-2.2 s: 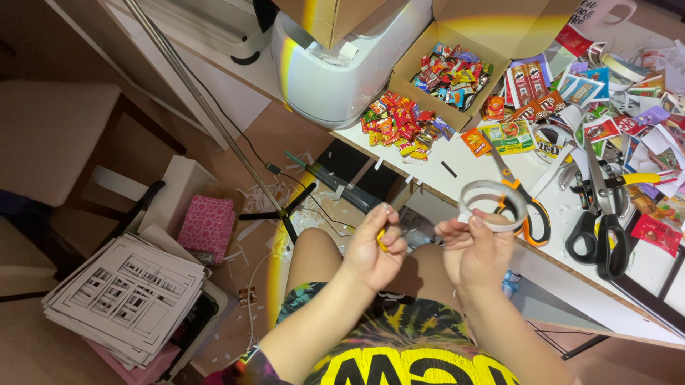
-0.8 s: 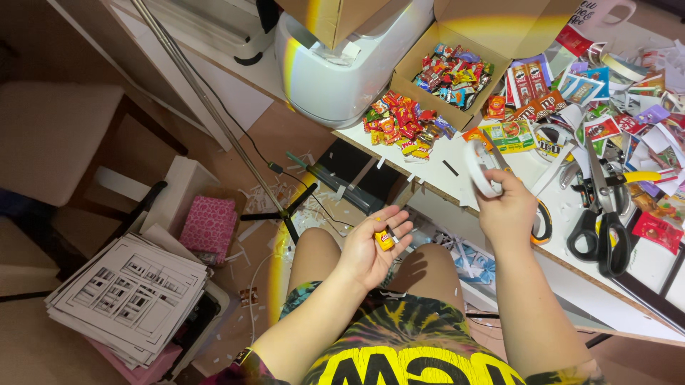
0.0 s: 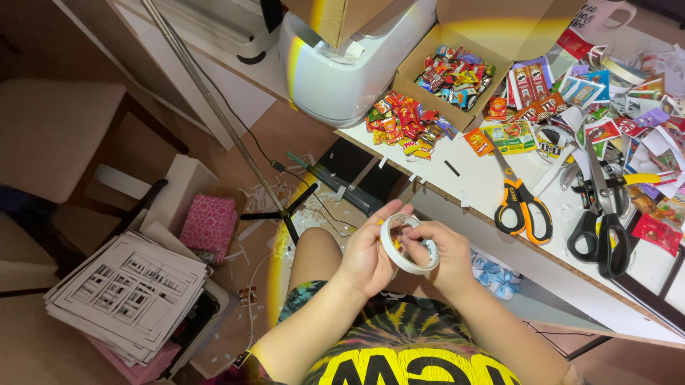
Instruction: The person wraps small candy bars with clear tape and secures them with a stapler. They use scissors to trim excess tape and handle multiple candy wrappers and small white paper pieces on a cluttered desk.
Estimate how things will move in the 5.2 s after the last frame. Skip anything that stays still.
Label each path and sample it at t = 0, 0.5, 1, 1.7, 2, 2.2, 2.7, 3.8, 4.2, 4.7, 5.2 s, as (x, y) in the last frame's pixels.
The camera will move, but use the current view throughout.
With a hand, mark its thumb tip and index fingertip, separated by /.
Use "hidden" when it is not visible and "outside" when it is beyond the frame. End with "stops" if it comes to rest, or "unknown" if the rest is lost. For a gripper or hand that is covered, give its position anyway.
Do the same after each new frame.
white tape roll: (410, 244) (423, 254) (446, 212) (455, 204) (453, 205) (451, 205) (451, 205) (459, 216) (464, 212) stops
small yellow candy packet: (397, 244) (392, 246) (387, 249) (376, 236) (386, 245) (387, 247) (387, 248) (397, 262) (403, 264) (403, 267) (400, 252)
left hand: (390, 230)/(399, 204) (402, 235)/(405, 238) (401, 229)/(403, 228) (399, 231)/(400, 229) (407, 238)/(410, 232) (408, 240)/(411, 235) (413, 244)/(414, 244) (415, 237)/(417, 238) (415, 231)/(417, 233) (416, 233)/(418, 235) (420, 236)/(420, 238)
right hand: (402, 238)/(410, 237) (419, 243)/(421, 244) (441, 228)/(425, 221) (426, 233)/(436, 223) (420, 232)/(432, 222) (420, 234)/(432, 224) (425, 234)/(433, 223) (417, 238)/(426, 234) (433, 235)/(435, 226) (444, 234)/(441, 222) (449, 230)/(444, 219)

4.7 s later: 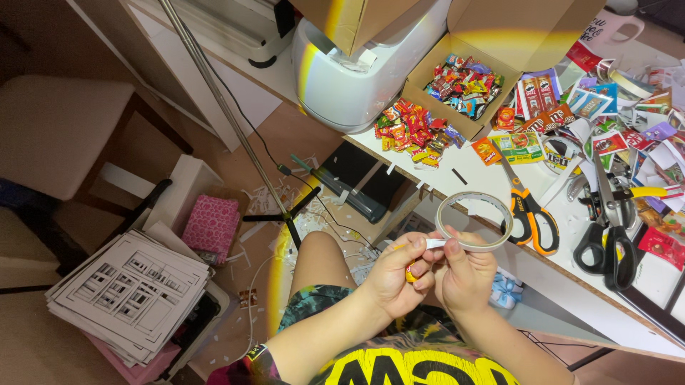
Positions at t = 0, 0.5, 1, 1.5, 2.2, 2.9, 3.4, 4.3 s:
white tape roll: (474, 221) (479, 219) (461, 217) (454, 266) (486, 166) (476, 174) stops
small yellow candy packet: (410, 273) (407, 258) (404, 250) (402, 243) (382, 239) (387, 256) hidden hidden
small white piece of tape: hidden hidden hidden hidden (410, 230) (425, 260) (423, 255) (417, 258)
left hand: (424, 239)/(425, 241) (428, 242)/(427, 244) (419, 243)/(421, 238) (423, 242)/(428, 244) (407, 235)/(411, 225) (420, 259)/(422, 254) (411, 251)/(414, 248) (409, 258)/(412, 255)
right hand: (451, 241)/(448, 229) (457, 237)/(452, 226) (427, 246)/(437, 239) (424, 249)/(432, 255) (503, 182)/(504, 176) (428, 258)/(424, 266) (429, 256)/(417, 259) (422, 263)/(417, 259)

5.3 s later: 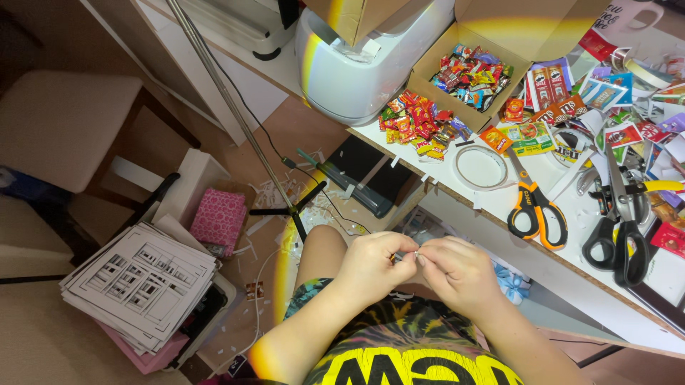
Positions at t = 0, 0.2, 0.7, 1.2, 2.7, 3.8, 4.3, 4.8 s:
small yellow candy packet: hidden hidden (352, 220) (374, 225) (387, 237) (392, 239) stops
small white piece of tape: (416, 253) (419, 253) (436, 240) (407, 251) hidden hidden hidden hidden
left hand: (412, 256)/(414, 250) (415, 254)/(418, 251) (374, 208)/(379, 205) (360, 209)/(377, 204) (375, 212)/(383, 218) (385, 217)/(391, 219) (391, 220)/(400, 223) (388, 218)/(397, 221)
right hand: (421, 256)/(417, 256) (426, 251)/(417, 256) (441, 239)/(435, 242) (412, 252)/(411, 253) (392, 245)/(392, 243) (399, 252)/(398, 249) (407, 248)/(406, 247) (412, 250)/(409, 246)

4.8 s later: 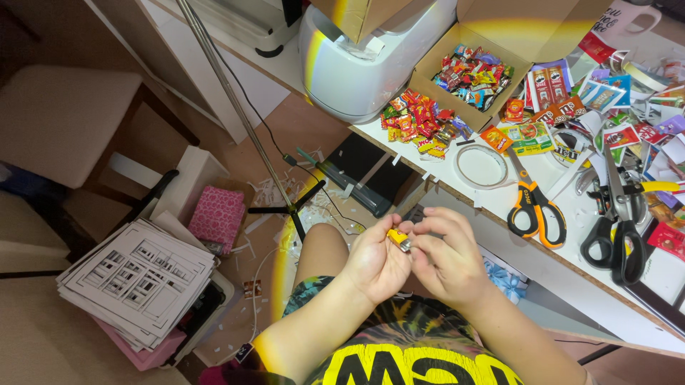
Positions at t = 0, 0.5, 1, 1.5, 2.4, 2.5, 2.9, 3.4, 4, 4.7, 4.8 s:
small yellow candy packet: (399, 238) (400, 241) (394, 236) (412, 233) (411, 241) (411, 243) (417, 245) (410, 242) (408, 242) (414, 245) (414, 247)
left hand: (389, 216)/(398, 219) (392, 218)/(399, 218) (384, 215)/(392, 216) (413, 236)/(411, 225) (414, 244)/(411, 230) (415, 247)/(410, 231) (417, 253)/(409, 243) (397, 240)/(395, 242) (398, 234)/(417, 243) (417, 265)/(414, 240) (419, 268)/(413, 242)
right hand: (414, 247)/(412, 243) (407, 247)/(421, 231) (411, 252)/(410, 243) (420, 243)/(426, 240) (413, 263)/(410, 244) (409, 265)/(405, 245) (420, 256)/(407, 249) (409, 256)/(404, 253) (416, 247)/(420, 234) (420, 256)/(419, 248) (422, 254)/(418, 247)

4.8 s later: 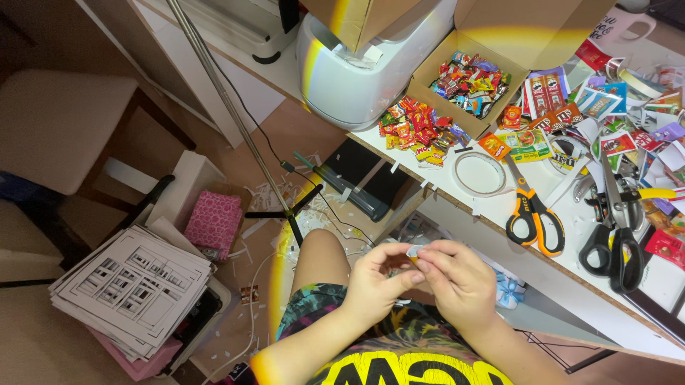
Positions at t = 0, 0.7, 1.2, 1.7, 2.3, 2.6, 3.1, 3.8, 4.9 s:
small yellow candy packet: (415, 253) (412, 256) (414, 254) (406, 248) (395, 252) (389, 248) (395, 242) (404, 251) (403, 249)
long white tweezers: (566, 181) (566, 181) (566, 181) (566, 181) (566, 181) (578, 166) (596, 176) (479, 261) (460, 291)
left hand: (420, 275)/(413, 248) (415, 261)/(410, 256) (413, 261)/(411, 252) (403, 256)/(404, 244) (390, 251)/(401, 248) (383, 249)/(391, 247) (392, 246)/(395, 235) (399, 255)/(406, 242) (404, 263)/(399, 254)
right hand: (423, 261)/(420, 254) (425, 256)/(422, 254) (423, 256)/(414, 255) (438, 243)/(436, 239) (555, 200)/(546, 190) (560, 203)/(550, 178) (567, 179)/(589, 176) (438, 262)/(441, 243) (420, 269)/(432, 263)

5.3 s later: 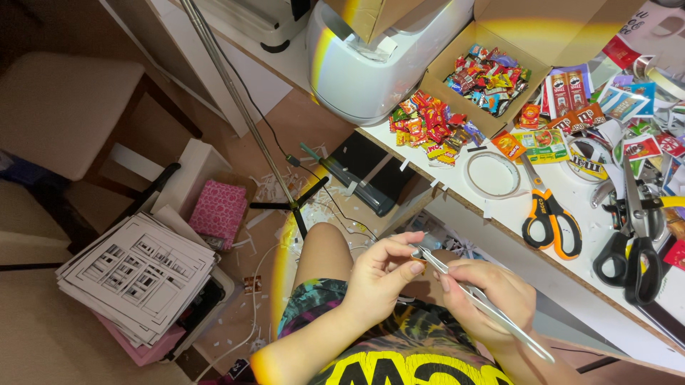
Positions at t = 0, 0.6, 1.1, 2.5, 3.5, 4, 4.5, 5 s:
small yellow candy packet: (417, 253) (417, 248) (416, 248) (391, 242) (407, 249) stops
long white tweezers: (485, 305) (508, 299) (500, 283) (559, 176) (573, 188) stops
left hand: (419, 268)/(415, 257) (417, 259)/(413, 246) (420, 258)/(413, 242) (390, 231)/(408, 232) (401, 248)/(416, 230) (398, 248)/(409, 240) (399, 245)/(407, 240) (397, 246)/(410, 232)
right hand: (443, 276)/(449, 273) (464, 270)/(467, 270) (456, 266)/(461, 253) (569, 198)/(579, 203) (407, 263)/(405, 236) (403, 263)/(398, 246) (407, 254)/(398, 239) (416, 248)/(408, 226)

